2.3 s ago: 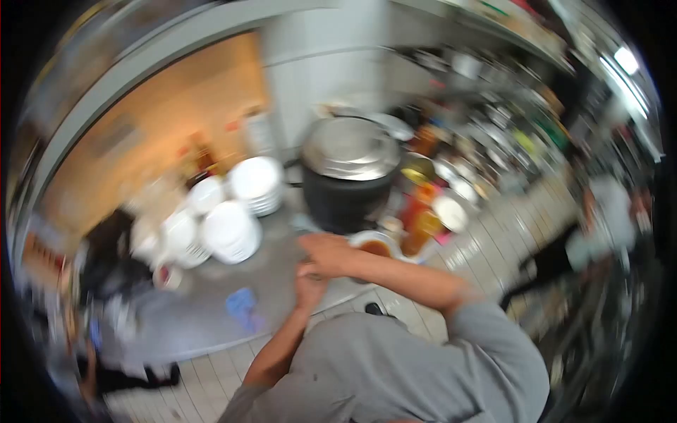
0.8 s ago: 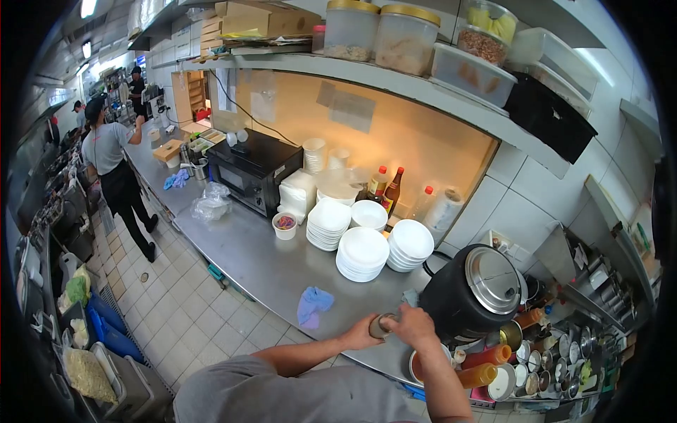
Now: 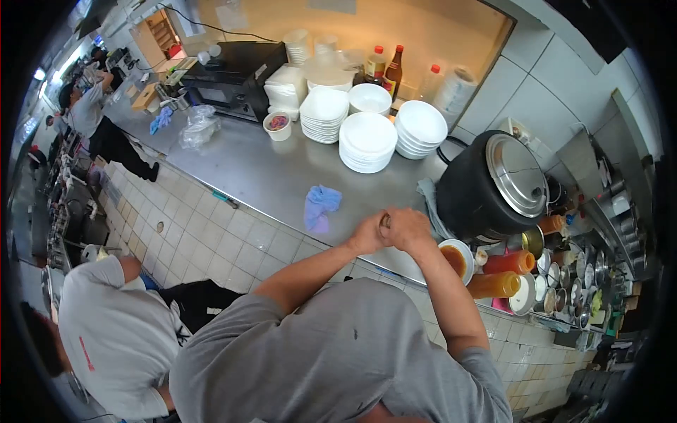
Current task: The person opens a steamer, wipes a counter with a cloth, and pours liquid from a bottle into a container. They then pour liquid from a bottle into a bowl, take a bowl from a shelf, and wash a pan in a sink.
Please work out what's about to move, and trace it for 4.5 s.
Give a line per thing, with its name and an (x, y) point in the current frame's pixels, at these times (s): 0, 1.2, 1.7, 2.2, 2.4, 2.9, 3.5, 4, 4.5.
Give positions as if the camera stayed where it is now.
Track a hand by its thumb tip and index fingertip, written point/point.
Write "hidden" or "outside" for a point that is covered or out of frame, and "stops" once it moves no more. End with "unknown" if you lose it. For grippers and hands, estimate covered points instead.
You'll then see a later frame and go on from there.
squeeze bottle nozzle cap: (386, 220) (383, 230) (385, 229) (386, 228) (387, 219) (406, 226) (422, 232) stops
left hand: (396, 236)/(394, 214) (398, 238)/(395, 219) (396, 239)/(394, 215) (394, 240)/(392, 217) (397, 237)/(394, 215) (397, 239)/(396, 214) (340, 202)/(329, 187) (336, 190)/(325, 190) (322, 237)/(307, 233)
right hand: (386, 231)/(387, 216) (384, 229)/(387, 219) (389, 231)/(394, 221) (383, 231)/(386, 218) (388, 230)/(392, 221) (428, 218)/(427, 209) (491, 269)/(492, 263) (550, 369)/(560, 365) (579, 243)/(580, 238)

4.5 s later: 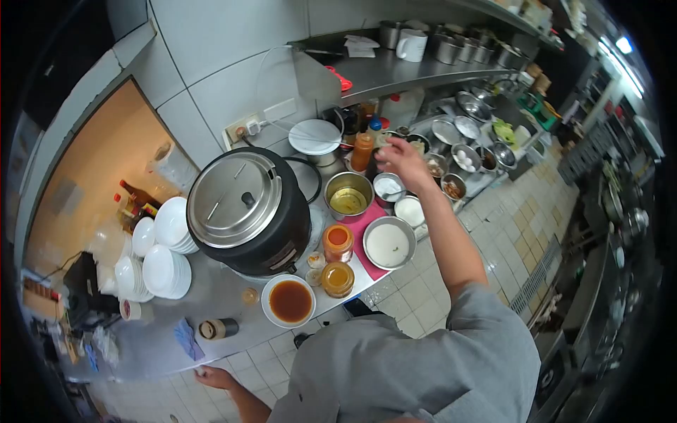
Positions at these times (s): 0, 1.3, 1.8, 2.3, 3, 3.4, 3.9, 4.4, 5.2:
small squeeze bottle of dark sauce: (219, 329) (219, 329) (219, 329) (219, 329) (219, 329) (219, 329) (219, 329) (219, 329) (182, 319)
large soy sauce bottle: hidden hidden hidden (365, 110) (373, 117) (389, 119) (398, 122) (400, 141) (207, 339)
left hand: (202, 363)/(195, 367) (319, 404)/(314, 403) (318, 408)/(318, 408) (308, 398)/(307, 397) (311, 397)/(310, 395) (308, 392)/(307, 390) (297, 379)/(298, 377) (262, 367)/(268, 369) (190, 321)/(177, 316)

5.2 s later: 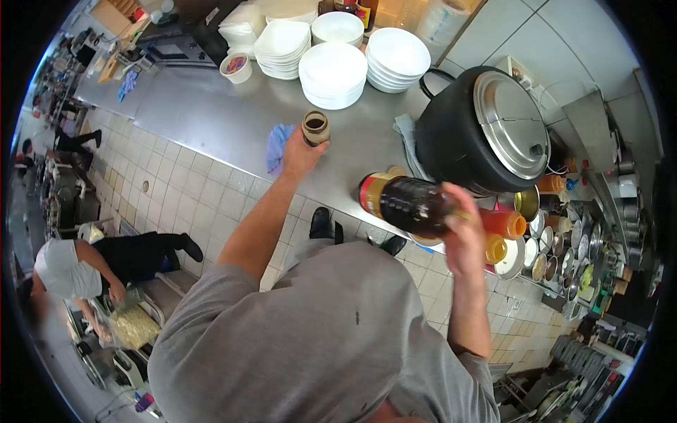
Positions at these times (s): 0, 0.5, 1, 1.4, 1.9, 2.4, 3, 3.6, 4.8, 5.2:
large soy sauce bottle: (407, 204) (366, 180) (377, 187) (354, 181) (341, 163) (335, 154) stops
left hand: (328, 143)/(315, 123) (334, 177)/(340, 145) (378, 178)/(384, 165) (334, 119)/(336, 116) (276, 160)/(276, 133) (273, 160)/(272, 138) stops
right hand: (450, 220)/(448, 183) (353, 199)/(387, 161) (359, 204)/(381, 179) (340, 200)/(357, 179) (333, 157)/(351, 156) (324, 144)/(347, 144) (321, 144)/(340, 141) (318, 142)/(341, 140) stops

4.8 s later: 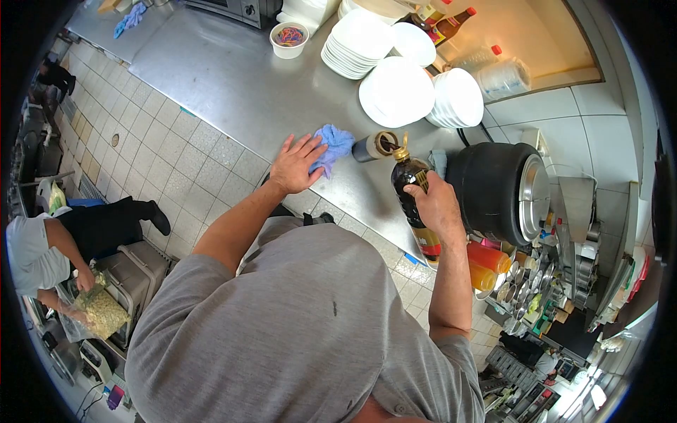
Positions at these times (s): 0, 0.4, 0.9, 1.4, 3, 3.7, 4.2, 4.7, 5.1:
large soy sauce bottle: (417, 201) (418, 201) (417, 200) hidden (418, 199) (417, 197) (420, 199) (422, 263) (450, 309)
left hand: (321, 166)/(324, 142) (321, 166)/(325, 142) (321, 166)/(325, 142) (322, 166)/(325, 143) (321, 166)/(325, 142) (321, 166)/(326, 143) (324, 171)/(325, 142) (458, 280)/(486, 248) (438, 327)/(460, 303)

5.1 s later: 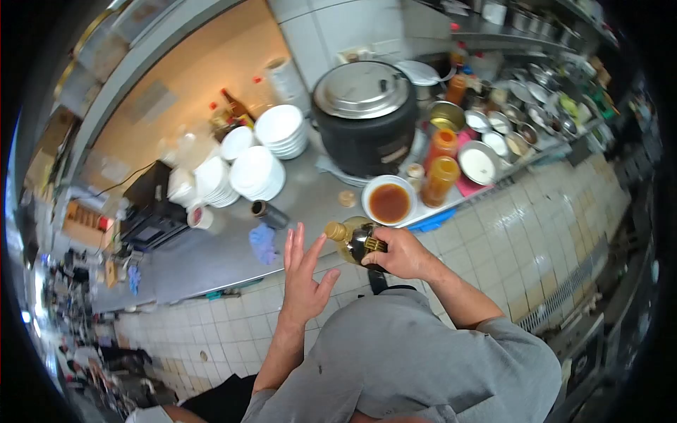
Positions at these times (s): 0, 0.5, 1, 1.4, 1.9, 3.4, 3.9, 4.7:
large soy sauce bottle: (363, 243) (511, 224) (538, 116) (463, 68) (444, 54) hidden hidden hidden
left hand: (344, 269)/(326, 235) (370, 270)/(350, 243) (388, 290)/(379, 290) (397, 318)/(391, 323) (414, 327)/(407, 333) (411, 325)/(403, 331) (331, 335)/(317, 332) (267, 232)/(248, 218)
right hand: (367, 259)/(373, 245) (519, 219)/(516, 211) (541, 129)/(537, 118) (473, 92)/(473, 78) (443, 57)/(442, 51) (427, 54)/(427, 57) (468, 91)/(458, 85) (332, 197)/(327, 191)

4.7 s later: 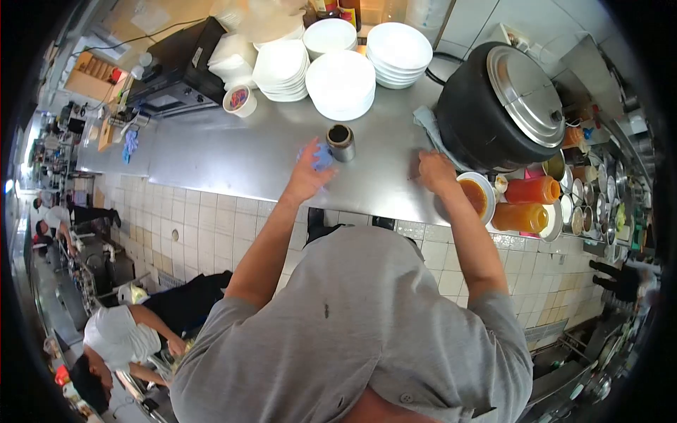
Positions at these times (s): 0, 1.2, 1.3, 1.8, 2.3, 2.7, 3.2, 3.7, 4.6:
left hand: (334, 168)/(313, 137) (347, 149)/(335, 126) stops
right hand: (427, 168)/(423, 155) (334, 141)/(323, 128) (335, 141)/(323, 129) (325, 146)/(335, 127) (329, 142)/(332, 129) (334, 142)/(332, 125) (329, 147)/(321, 128) (332, 146)/(326, 125) (338, 142)/(331, 122)

